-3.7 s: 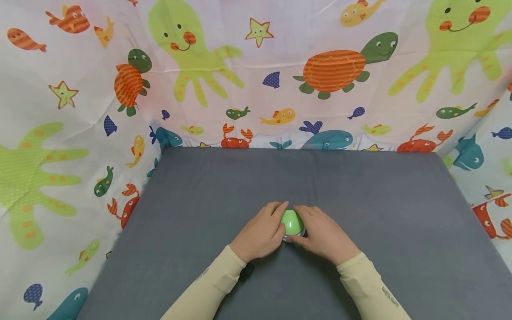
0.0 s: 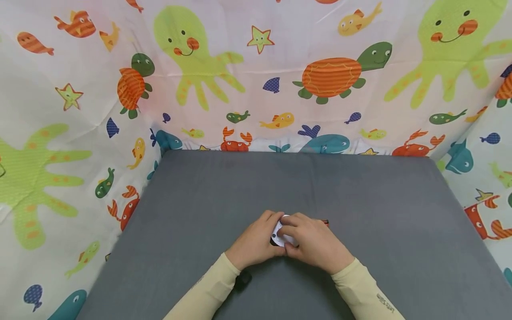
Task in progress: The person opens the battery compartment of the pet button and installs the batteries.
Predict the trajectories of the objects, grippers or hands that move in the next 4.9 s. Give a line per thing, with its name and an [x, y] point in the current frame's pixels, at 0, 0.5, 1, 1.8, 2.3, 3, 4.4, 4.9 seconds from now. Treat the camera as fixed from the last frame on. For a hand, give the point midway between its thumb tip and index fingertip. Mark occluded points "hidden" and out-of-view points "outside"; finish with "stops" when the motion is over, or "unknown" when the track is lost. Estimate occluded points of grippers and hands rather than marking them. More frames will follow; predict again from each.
white battery cover: [282, 239] [283, 239] [278, 238] [351, 239] hidden hidden [352, 238] [352, 238]
red and black battery: [325, 221] [325, 221] [325, 221] [325, 221] [318, 221] [317, 219] [284, 231] [284, 231]
right hand: [285, 239] [287, 238] [287, 239] [353, 243] [325, 219] [318, 219] [293, 225] [296, 224]

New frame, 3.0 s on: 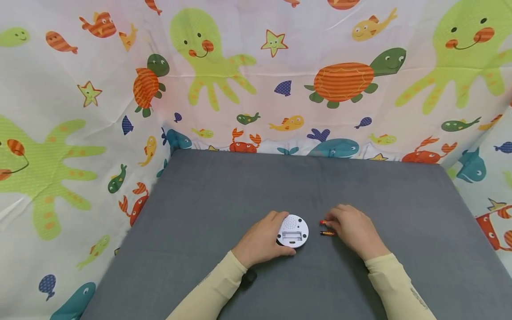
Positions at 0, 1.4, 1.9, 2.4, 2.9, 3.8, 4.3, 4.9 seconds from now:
red and black battery: [326, 222] [293, 232] [293, 233] [291, 232] [292, 233] [292, 231] [291, 231] hidden
red and black battery: [327, 233] hidden hidden hidden hidden [324, 231] [318, 225] [287, 237]
right hand: [326, 223] [301, 227] [304, 226] [304, 228] [303, 228] [325, 229] [317, 226] [288, 235]

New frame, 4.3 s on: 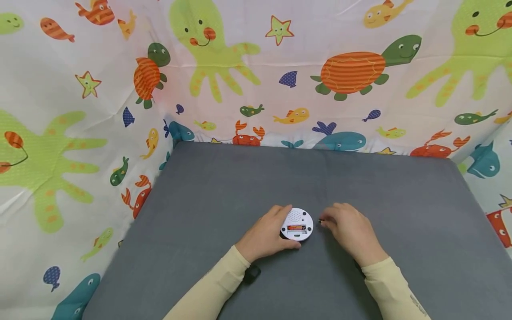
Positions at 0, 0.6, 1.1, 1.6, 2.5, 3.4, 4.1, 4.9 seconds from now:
red and black battery: [322, 221] [291, 233] [295, 231] [299, 230] [302, 234] [299, 232] [299, 228] [297, 228]
left hand: [297, 223] [298, 223] [298, 223] [299, 224] [304, 230] [301, 224] [300, 220] [298, 220]
right hand: [322, 222] [292, 232] [292, 230] [294, 225] [301, 229] [346, 233] [367, 246] [358, 242]

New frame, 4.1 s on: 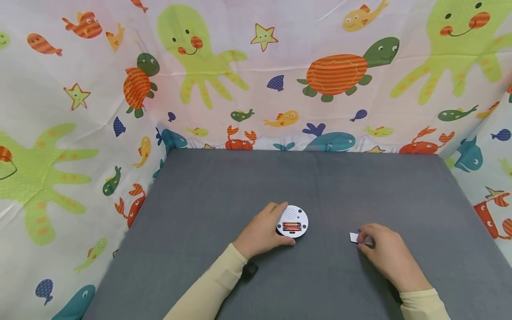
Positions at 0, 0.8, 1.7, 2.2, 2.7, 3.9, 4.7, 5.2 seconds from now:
white battery cover: [358, 238] [349, 234] [283, 227] [284, 227] [283, 229] [288, 232] [290, 231] hidden
left hand: [293, 220] [290, 221] [291, 221] [290, 220] [290, 220] [292, 222] [282, 221] [288, 219]
right hand: [359, 243] [350, 240] [291, 231] [292, 230] [291, 231] [293, 219] [303, 221] [304, 222]

